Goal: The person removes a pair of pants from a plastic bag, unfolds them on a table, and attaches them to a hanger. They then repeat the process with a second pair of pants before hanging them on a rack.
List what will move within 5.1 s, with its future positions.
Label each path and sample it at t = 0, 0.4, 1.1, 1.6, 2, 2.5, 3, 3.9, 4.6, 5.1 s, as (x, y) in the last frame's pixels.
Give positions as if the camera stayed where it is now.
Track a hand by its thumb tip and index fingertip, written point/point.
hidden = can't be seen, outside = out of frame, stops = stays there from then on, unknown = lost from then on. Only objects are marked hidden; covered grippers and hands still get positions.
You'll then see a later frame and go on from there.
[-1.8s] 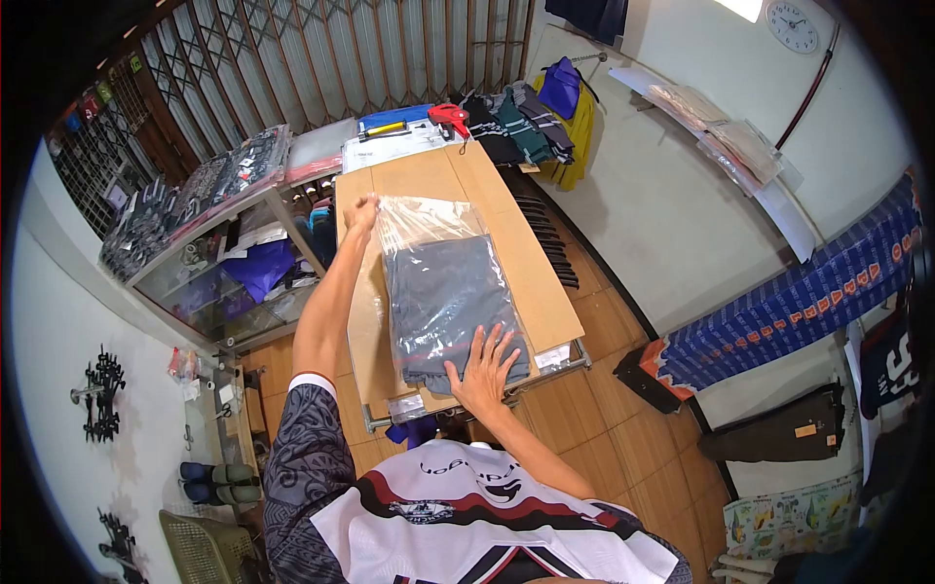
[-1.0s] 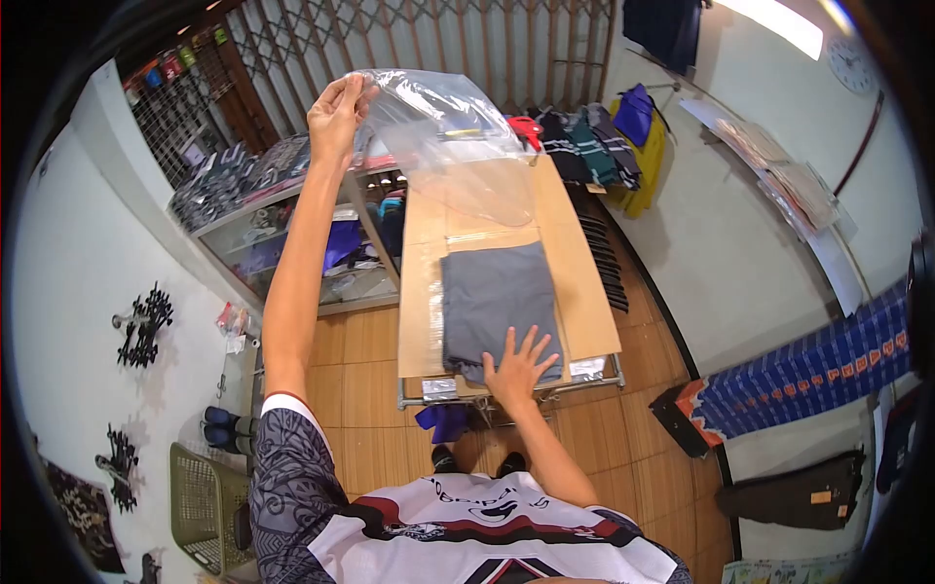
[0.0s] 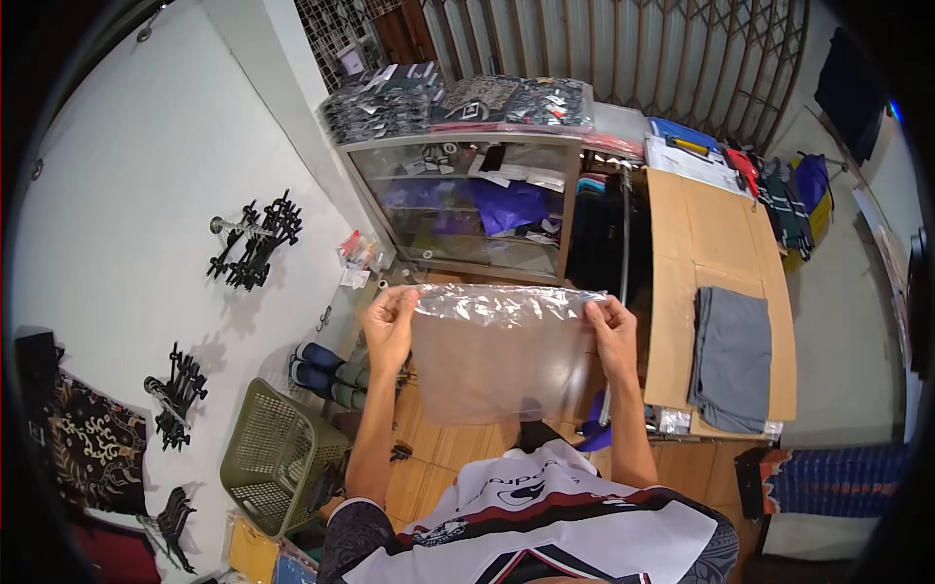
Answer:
clear plastic bag: (504, 347) (517, 256) (590, 174) (623, 131) (639, 110) (619, 114) (617, 118) (614, 115) (616, 126) (616, 126)
left hand: (411, 290)/(415, 291) (442, 211)/(446, 213) (541, 131)/(545, 134) (591, 90)/(595, 96) (610, 65)/(612, 71) (600, 78)/(601, 83) (599, 83)/(595, 80) (603, 151)/(606, 144) (560, 187)/(571, 192) (561, 286)/(576, 283)
right hand: (588, 303)/(585, 308) (593, 222)/(586, 227) (654, 156)/(651, 160) (673, 108)/(673, 112) (683, 86)/(683, 91) (613, 108)/(624, 99) (605, 115)/(612, 110) (625, 136)/(631, 131) (578, 307)/(576, 313) (552, 400)/(551, 399)

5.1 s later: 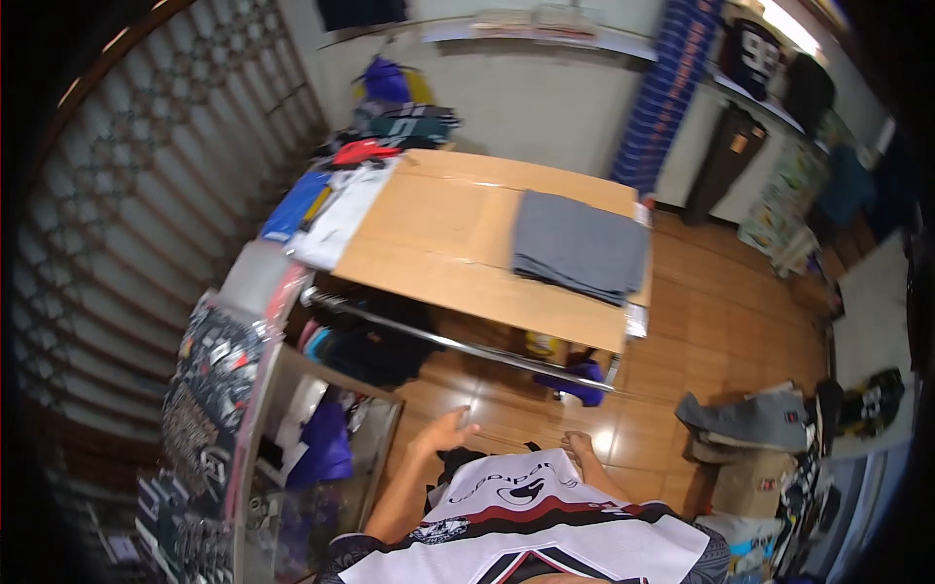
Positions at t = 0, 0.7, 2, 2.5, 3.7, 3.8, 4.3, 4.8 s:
grey shorts: (580, 247) (580, 247) (566, 243) (568, 245) (548, 229) (546, 227) (556, 215) (590, 227)
left hand: (478, 429)/(466, 407) (636, 292)/(612, 268) (631, 268)/(587, 241) (640, 220)/(610, 237) (517, 246)/(497, 246) (519, 241)/(504, 240) (611, 243)/(606, 238) (660, 259)/(651, 257)
right hand: (568, 435)/(565, 435) (685, 417)/(682, 417) (586, 194)/(575, 187) (554, 221)/(534, 213) (598, 234)/(582, 202) (594, 234)/(578, 202) (596, 165)/(575, 185) (640, 204)/(631, 194)

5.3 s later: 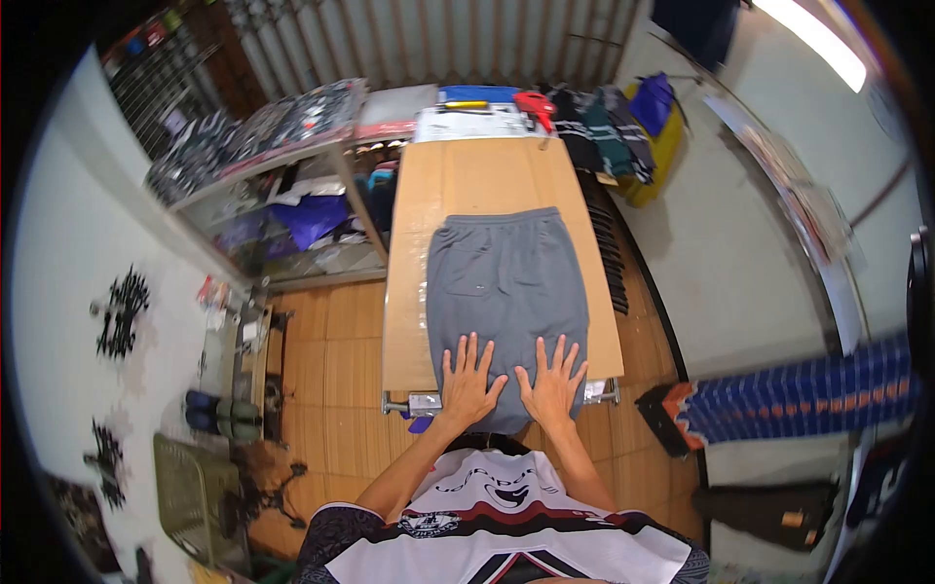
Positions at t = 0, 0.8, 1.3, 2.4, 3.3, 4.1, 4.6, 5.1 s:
black clip hanger: hidden hidden (112, 474) (112, 474) (112, 477) (192, 493) (348, 534) (405, 500)
left hand: (502, 378)/(490, 344) (329, 481)/(328, 472) (243, 533)/(243, 528) (131, 520)/(133, 518) (113, 509)/(119, 511) (171, 515)/(181, 518) (288, 522)/(290, 514) (349, 460)/(352, 451)
right hand: (521, 370)/(544, 340) (327, 417)/(325, 395) (241, 497)/(242, 488) (121, 452)/(123, 447) (104, 435)/(107, 433) (211, 463)/(216, 462) (426, 549)/(422, 547) (472, 538)/(467, 530)

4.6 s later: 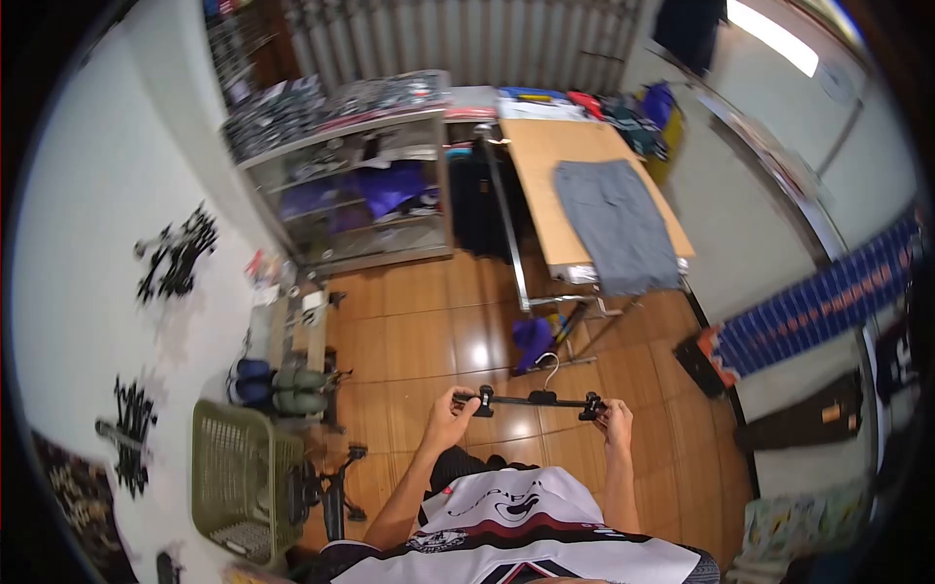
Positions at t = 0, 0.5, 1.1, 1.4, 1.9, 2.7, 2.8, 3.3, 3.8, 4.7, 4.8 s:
black clip hanger: (541, 400) (598, 336) (608, 246) (610, 219) (654, 172) (634, 134) (623, 129) (602, 134) (602, 145) (596, 154) (592, 156)
left hand: (475, 401)/(472, 396) (548, 305)/(547, 300) (555, 225)/(555, 223) (556, 209)/(553, 204) (626, 171)/(617, 158) (633, 174)/(623, 158) (633, 175)/(624, 158) (631, 174)/(623, 155) (631, 174)/(625, 158) (625, 163)/(611, 149) (594, 159)/(578, 152)
right hand: (609, 402)/(602, 404) (651, 364)/(643, 363) (653, 261)/(651, 265) (652, 230)/(650, 234) (683, 197)/(676, 198) (660, 159)/(655, 159) (650, 152)/(645, 154) (631, 151)/(628, 152) (633, 154)/(631, 157) (625, 153)/(623, 155) (620, 153)/(618, 155)

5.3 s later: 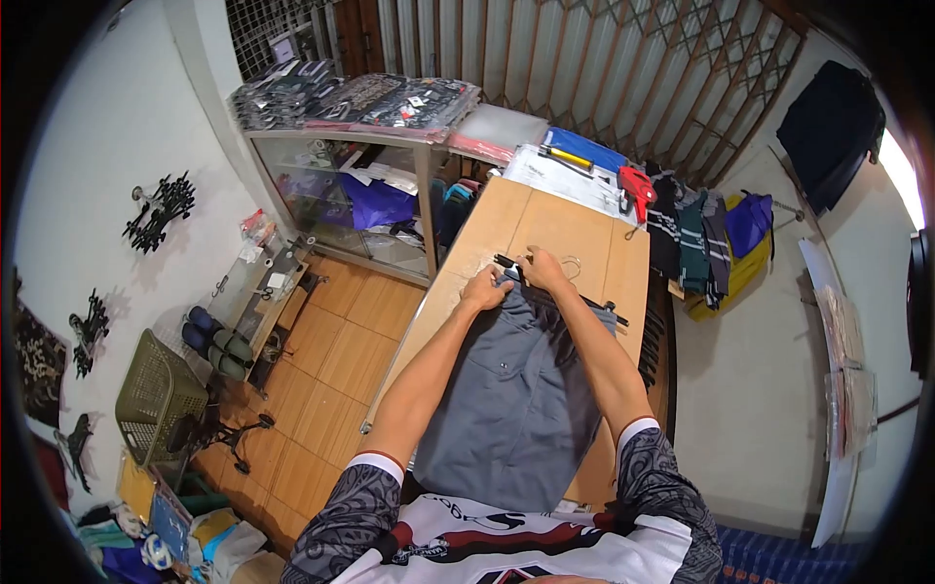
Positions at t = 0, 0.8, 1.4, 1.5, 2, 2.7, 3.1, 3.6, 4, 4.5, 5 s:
grey shorts: (511, 391) (509, 392) (506, 395) (504, 395) (503, 392) (509, 398) (518, 405) (497, 476) outside outside outside
black clip hanger: (562, 289) (564, 286) (568, 292) (568, 292) (566, 292) (562, 297) (563, 299) (550, 398) (531, 553) outside outside
left hand: (511, 286)/(496, 280) (504, 279)/(501, 278) (502, 276)/(502, 273) (502, 276)/(502, 276) (498, 277)/(498, 276) (500, 281)/(497, 277) (503, 284)/(500, 278) (460, 389)/(460, 389) (427, 551)/(438, 536) outside unknown
right hand: (519, 259)/(529, 251) (522, 248)/(524, 254) (524, 252)/(528, 257) (525, 252)/(528, 257) (523, 251)/(526, 258) (542, 279)/(551, 262) (614, 332)/(633, 330) (598, 472)/(616, 448) outside outside unknown

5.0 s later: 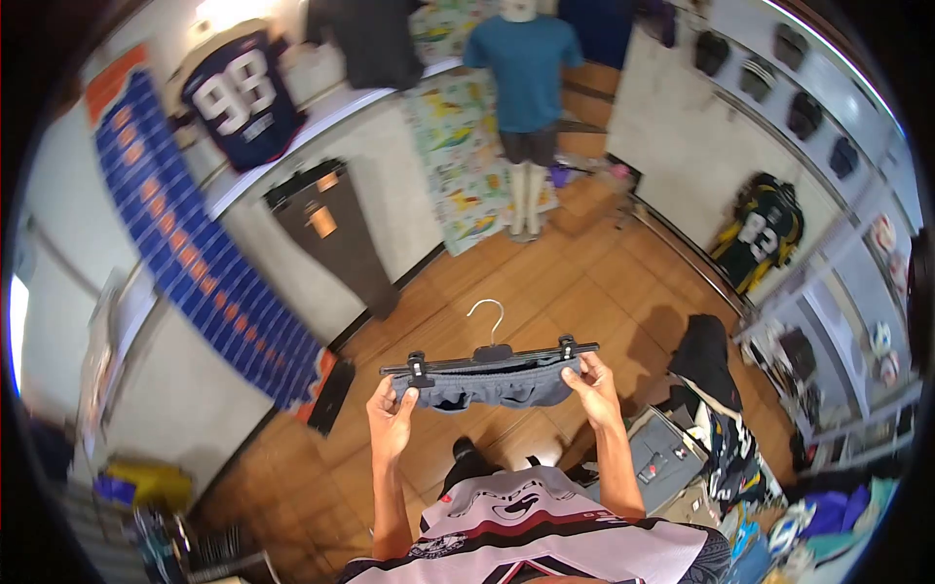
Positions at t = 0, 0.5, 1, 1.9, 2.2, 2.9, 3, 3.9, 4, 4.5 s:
grey shorts: (489, 388) (596, 269) (654, 201) (688, 139) (695, 135) (707, 133) (706, 131) (696, 133) stops
black clip hanger: (492, 356) (617, 235) (666, 186) (695, 129) (701, 127) stops
left hand: (415, 388)/(409, 372) (562, 222)/(561, 216) (628, 164)/(628, 162) (670, 116)/(668, 118) (680, 114)/(677, 117) (690, 118)/(688, 119) (690, 116)/(688, 116) (636, 162)/(633, 166) (628, 164)/(626, 167) (621, 172)/(618, 173)
right hand: (561, 372)/(564, 350) (654, 274)/(659, 267) (689, 218)/(692, 219) (713, 146)/(716, 148) (717, 142)/(719, 143) (725, 136)/(727, 137) (724, 136)/(726, 137) (690, 222)/(687, 222) (685, 224)/(682, 224) (647, 236)/(645, 238)

